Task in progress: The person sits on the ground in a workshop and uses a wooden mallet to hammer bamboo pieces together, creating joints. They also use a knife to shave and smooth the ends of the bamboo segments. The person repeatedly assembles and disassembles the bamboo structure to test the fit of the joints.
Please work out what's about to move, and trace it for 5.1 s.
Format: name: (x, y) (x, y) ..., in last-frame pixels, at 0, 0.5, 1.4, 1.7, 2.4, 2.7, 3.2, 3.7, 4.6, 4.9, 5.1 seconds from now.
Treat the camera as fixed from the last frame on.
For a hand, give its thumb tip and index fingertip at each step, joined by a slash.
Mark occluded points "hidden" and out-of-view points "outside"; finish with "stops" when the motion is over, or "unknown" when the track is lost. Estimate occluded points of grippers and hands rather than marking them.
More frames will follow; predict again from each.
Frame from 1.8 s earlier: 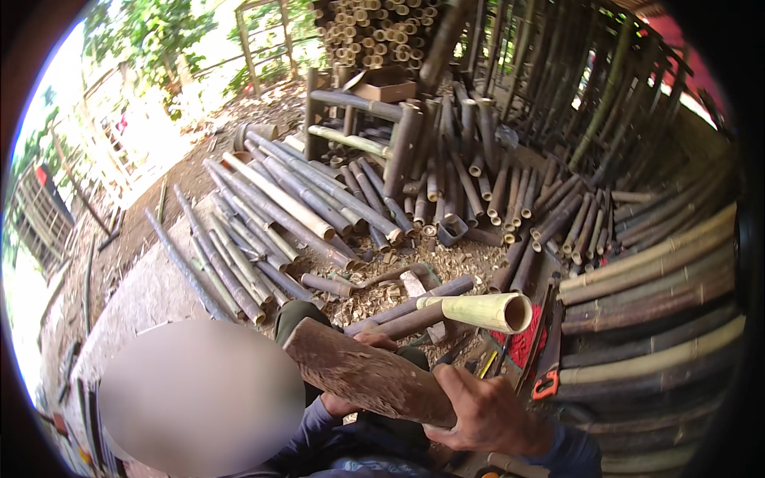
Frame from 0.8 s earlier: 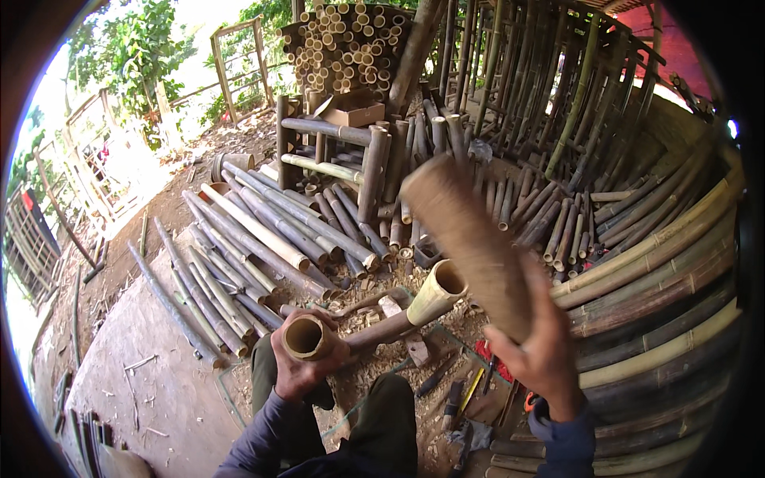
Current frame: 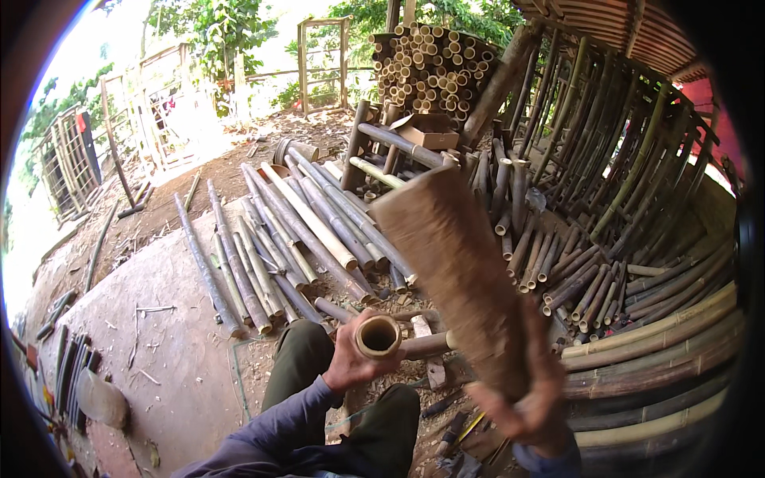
thick wooden log mallet: (457, 282) (382, 369) (644, 378) (576, 376) (451, 458) (411, 447) (546, 387) (420, 466) (406, 456) stops
bamboo frame with one pale and one brown rail: (423, 347) (423, 351) (417, 360) (419, 366) (414, 378) (413, 377) (416, 368) (421, 350) (417, 325) (411, 304) (408, 302)
left hand: (402, 356)/(394, 328) (384, 400)/(381, 354) (410, 411)/(402, 383) (418, 428)/(412, 399) (417, 451)/(421, 405) (412, 442)/(407, 405) (411, 427)/(409, 399) (409, 420)/(401, 383) (392, 369)/(369, 340) (361, 231)/(358, 220) (355, 224)/(350, 215)
right hand: (471, 389)/(505, 298) (434, 431)/(424, 365) (552, 446)/(607, 406) (545, 439)/(593, 389) outside/(456, 461) outside/(453, 454) (523, 448)/(571, 403) (411, 477)/(427, 474) (488, 329)/(510, 297) (547, 325)/(544, 317) (495, 362)/(489, 363)

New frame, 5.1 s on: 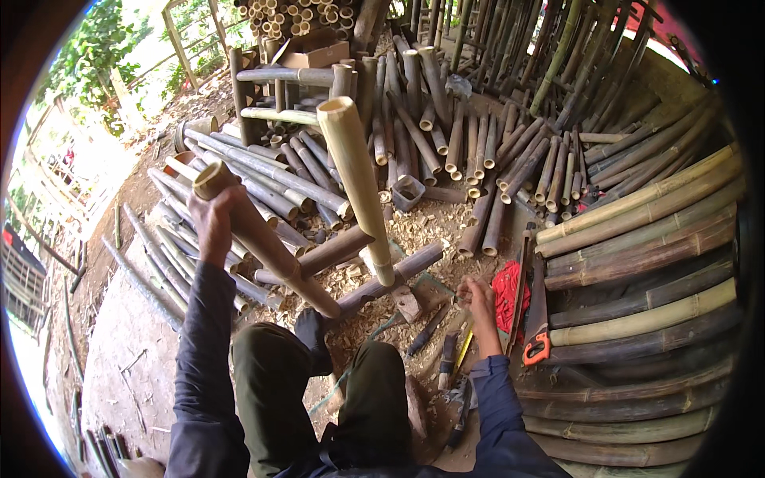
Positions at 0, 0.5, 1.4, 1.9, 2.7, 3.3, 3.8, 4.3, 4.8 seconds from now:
bamboo frame with one pale and one brown rail: (333, 251) (322, 250) (326, 245) (339, 253) (345, 306) (335, 309) (308, 322) (311, 318) (314, 315)
brown bamboo tube with cut holes: (476, 223) (473, 226) (470, 238) (494, 146) (410, 97) (370, 176) (345, 167) (343, 190) (363, 187)
left hand: (233, 190)/(227, 180) (190, 177)/(188, 166) (203, 179)/(203, 169) (240, 217)/(226, 199) (298, 296)/(267, 269) (304, 289)/(248, 249) (195, 252)/(175, 212) (194, 287)/(178, 241) (199, 272)/(185, 240)
right hand: (470, 278)/(464, 279) (465, 252)/(477, 256) (465, 246)/(460, 253) (451, 234)/(472, 201) (509, 209)/(526, 161) (515, 159)/(504, 105) (513, 140)/(490, 90) outside (353, 74)/(414, 115)

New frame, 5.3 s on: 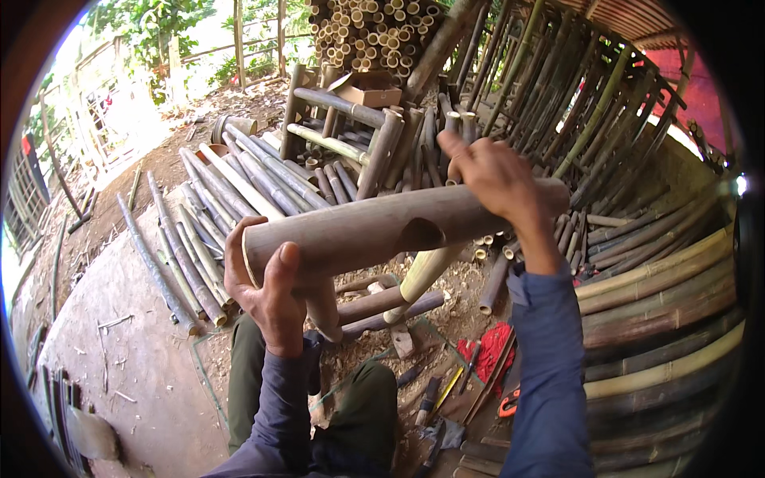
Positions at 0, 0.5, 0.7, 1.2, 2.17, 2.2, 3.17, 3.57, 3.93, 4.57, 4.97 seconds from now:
thick wooden log mallet: hidden hidden hidden hidden hidden hidden hidden (394, 433) (412, 413) (314, 133) (314, 133)
bamboo frame with one pale and one brown rail: (371, 306) (374, 301) (381, 298) (379, 300) (363, 331) (362, 334) (360, 315) (361, 278) (361, 278) (358, 281) (353, 277)
brown bamboo tube with cut holes: (404, 225) (406, 221) (409, 220) (406, 226) (437, 363) (445, 369) (391, 227) (384, 149) (385, 150) (380, 162) (375, 156)
left hand: (291, 248)/(266, 221) (276, 237)/(258, 212) (282, 244)/(263, 211) (284, 249)/(260, 214) (393, 442)/(331, 366) (398, 452)/(338, 381) (297, 254)/(277, 216) (278, 144)/(278, 137) (283, 145)/(284, 138) (274, 168)/(281, 159) (265, 162)/(277, 161)
right hand: (449, 135)/(475, 182) (431, 140)/(462, 176) (445, 134)/(470, 176) (446, 134)/(464, 181) (507, 308)/(493, 298) (514, 319)/(498, 306) (466, 315)/(452, 273) (386, 440)/(399, 434) (411, 425)/(427, 412) (307, 149)/(295, 96) (307, 145)/(294, 113)

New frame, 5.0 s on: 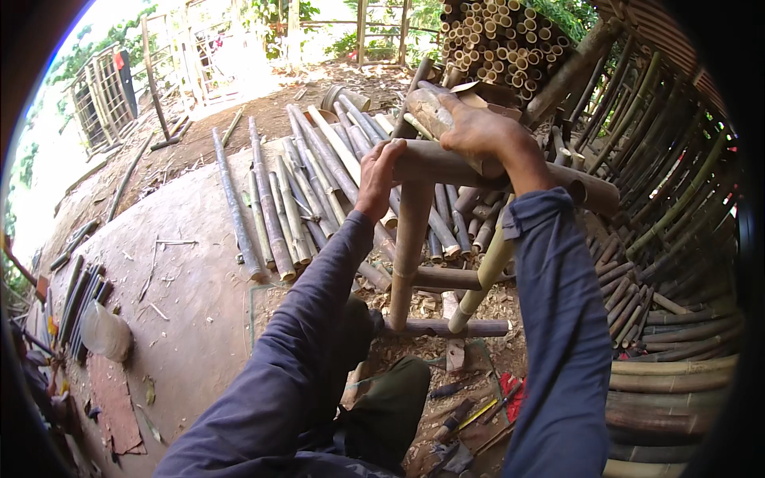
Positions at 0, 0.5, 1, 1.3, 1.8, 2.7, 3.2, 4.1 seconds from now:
thick wooden log mallet: (449, 129) (503, 117) (579, 234) (610, 218) (576, 218) (456, 193) (437, 186) (578, 179)
bamboo frame with one pale and one brown rail: (447, 278) (437, 220) (455, 202) (466, 216) (463, 212) (427, 209) (404, 210) (458, 222)
brown bamboo tube with cut holes: (502, 171) (481, 169) (514, 218) (515, 246) (513, 235) (504, 209) (499, 206) (508, 239)
left hand: (397, 141)/(405, 144) (403, 161)/(401, 157) (409, 207)/(396, 218) (398, 212)/(381, 224) (400, 211)/(384, 224) (425, 259)/(404, 210) (423, 259)/(404, 212) (407, 260)/(392, 222)
right hand: (446, 139)/(436, 104) (510, 158)/(531, 104) (574, 268)/(610, 232) (596, 247)/(629, 236) (587, 246)/(609, 222) (462, 226)/(494, 188) (443, 214)/(475, 178) (562, 205)/(596, 185)

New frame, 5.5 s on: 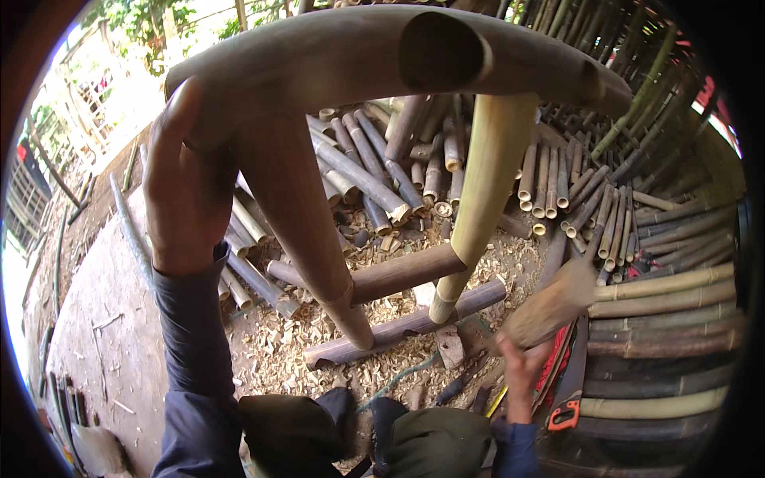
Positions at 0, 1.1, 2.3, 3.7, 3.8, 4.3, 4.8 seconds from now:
bamboo frame with one pale and one brown rail: (404, 274) (381, 104) (362, 83) (342, 66) stops
brown bamboo tube with cut holes: (406, 54) outside (428, 172) (408, 113) stops
left hand: (188, 125)/(223, 92) (328, 81)/(304, 75) (394, 71)/(415, 59) (347, 317)/(351, 279) (349, 331)/(356, 293) (314, 457)/(331, 423) (284, 416)/(287, 382)
right hand: (503, 339)/(543, 312) (615, 408)/(662, 378) (454, 177)/(472, 149) (410, 128)/(421, 109) (400, 186)/(405, 166) (474, 311)/(480, 293) (426, 447)/(443, 443)

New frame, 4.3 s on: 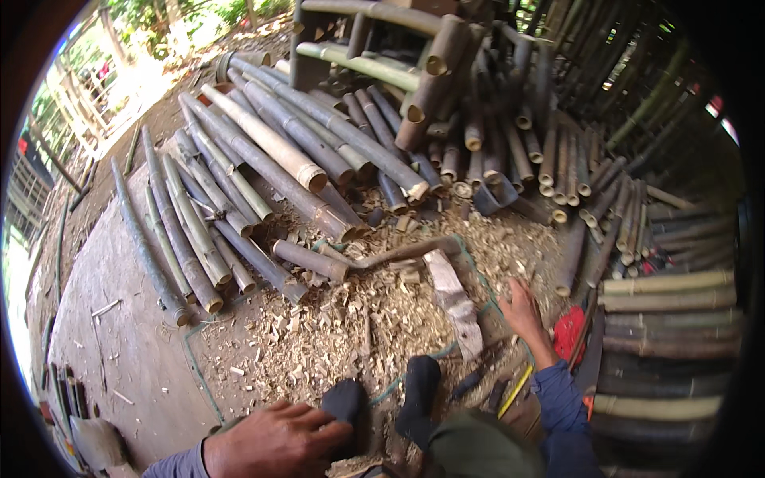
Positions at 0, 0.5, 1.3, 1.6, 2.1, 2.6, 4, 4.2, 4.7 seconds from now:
thick wooden log mallet: hidden hidden (547, 408) (551, 393) stops
plain gray-brown bamboo tube: (570, 259) (570, 259) (570, 259) (570, 259) (577, 261) (512, 302) (338, 355) (340, 356) (325, 350)
pale worn wooden block: (454, 304) (454, 304) (454, 304) (454, 304) (454, 304) (454, 304) (401, 353) stops
left hand: (325, 465)/(345, 427) (291, 420)/(295, 381) (331, 414)/(349, 375) (273, 349)/(274, 320) (294, 372)/(291, 362) (438, 315)/(436, 302) (306, 374)/(317, 340) (312, 365)/(318, 339) (307, 365)/(313, 338)
right hand: (496, 299)/(502, 280) (436, 442)/(453, 437) (534, 375)/(562, 368) (555, 314)/(570, 315) (551, 281)/(558, 286) (447, 401)/(447, 371) (414, 386)/(426, 383) (479, 391)/(488, 390) outside

